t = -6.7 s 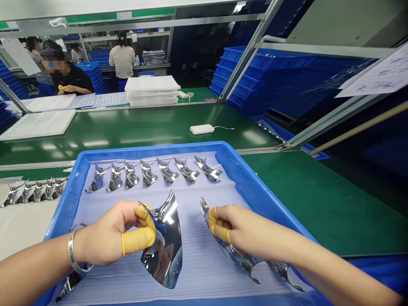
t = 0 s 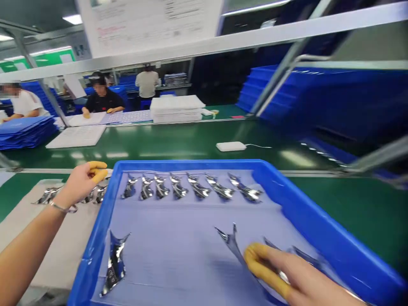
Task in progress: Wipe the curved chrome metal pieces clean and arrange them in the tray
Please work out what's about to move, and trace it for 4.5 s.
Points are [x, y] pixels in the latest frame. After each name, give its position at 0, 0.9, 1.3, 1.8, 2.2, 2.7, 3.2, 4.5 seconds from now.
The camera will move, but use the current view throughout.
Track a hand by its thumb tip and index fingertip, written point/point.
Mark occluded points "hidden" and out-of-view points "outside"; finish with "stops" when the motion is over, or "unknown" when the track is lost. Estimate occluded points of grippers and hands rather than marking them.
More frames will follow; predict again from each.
curved chrome piece: [235, 249] [230, 245] [230, 242] [238, 251] [240, 248] [238, 254] [231, 245] [226, 254]
left hand: [108, 171]/[107, 167] [243, 289]/[229, 232] [245, 295]/[226, 234] [243, 290]/[236, 245] [257, 293]/[237, 242] [217, 275]/[229, 241] [223, 282]/[226, 238] [213, 228]/[212, 247]
right hand: [243, 265]/[256, 280] [247, 258]/[231, 264] [255, 261]/[246, 264] [248, 280]/[246, 284] unknown

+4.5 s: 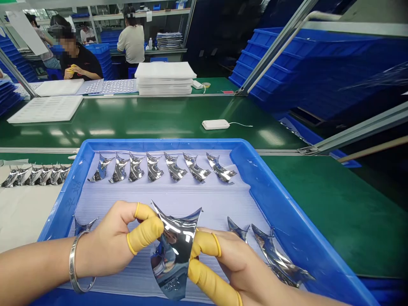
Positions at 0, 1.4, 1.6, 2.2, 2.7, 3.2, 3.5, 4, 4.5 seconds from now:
curved chrome piece: [173, 251] [178, 246] [180, 252] [181, 249] [178, 251] [170, 235] [172, 240] [171, 238] [166, 241]
left hand: [164, 222]/[161, 241] [173, 249]/[180, 258] [176, 258]/[181, 262] [172, 240]/[167, 249] [172, 248]/[163, 267] [162, 217]/[160, 227] [169, 226]/[165, 227] [165, 216]/[164, 228] [155, 227]/[164, 234]
right hand: [190, 257]/[200, 277] [186, 242]/[178, 247] [183, 245]/[176, 250] [198, 249]/[188, 247] [194, 248]/[185, 244] [217, 279]/[201, 288] [227, 294]/[197, 291] [229, 293]/[202, 287] [197, 252]/[186, 260]

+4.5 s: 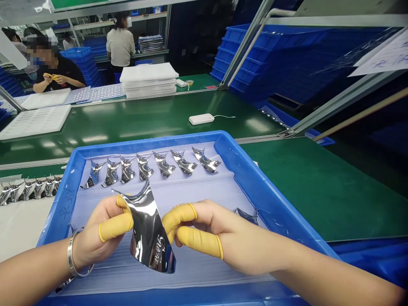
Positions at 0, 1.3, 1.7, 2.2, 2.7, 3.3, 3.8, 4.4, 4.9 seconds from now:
curved chrome piece: [148, 229] [151, 227] [155, 239] [156, 230] [156, 231] [157, 232] [159, 236] [162, 242] [116, 216]
left hand: [136, 218]/[148, 225] [143, 250]/[141, 256] [148, 252]/[149, 260] [149, 237]/[150, 240] [146, 225]/[148, 233] [147, 229]/[148, 238] [151, 248]/[158, 252] [154, 254]/[162, 255] [124, 208]/[117, 214]
right hand: [173, 234]/[167, 244] [166, 238]/[157, 249] [166, 232]/[157, 243] [177, 228]/[159, 238] [177, 228]/[159, 234] [177, 230]/[161, 236] [176, 232]/[161, 244] [164, 218]/[168, 228] [169, 201]/[176, 213]

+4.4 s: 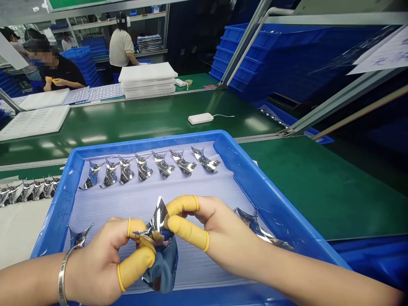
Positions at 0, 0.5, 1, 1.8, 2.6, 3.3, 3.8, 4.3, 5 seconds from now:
curved chrome piece: [161, 245] [110, 219] [99, 243] [100, 259] [97, 234] stops
curved chrome piece: [218, 217] [218, 217] [218, 217] [218, 217] [218, 217] [237, 242] [253, 248] [175, 235] [180, 238]
left hand: [153, 256]/[160, 257] [122, 209]/[115, 216] [102, 241]/[94, 251] [109, 229]/[102, 228] [100, 222]/[97, 225] [147, 244]/[144, 252] [145, 242]/[146, 247] [187, 304]/[176, 210] [174, 271]/[173, 230]
right hand: [163, 219]/[167, 229] [168, 202]/[175, 214] [172, 218]/[169, 221] [174, 213]/[171, 214] [201, 196]/[197, 202] [230, 236]/[234, 237] [247, 239]/[250, 249] [191, 249]/[195, 253] [184, 281]/[191, 272]

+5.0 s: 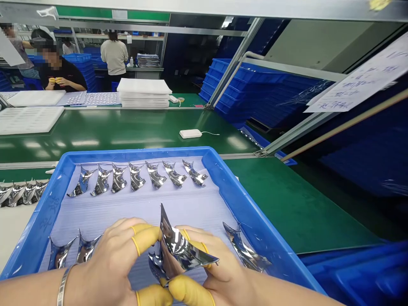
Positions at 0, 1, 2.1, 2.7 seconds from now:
curved chrome piece: [175, 250] [178, 272] [170, 234] [166, 236]
left hand: [163, 285]/[165, 242] [153, 256]/[165, 232] [160, 262]/[165, 227] [151, 227]/[163, 228]
right hand: [177, 294]/[182, 285] [168, 270]/[168, 277] [184, 240]/[185, 251] [180, 231]/[168, 236]

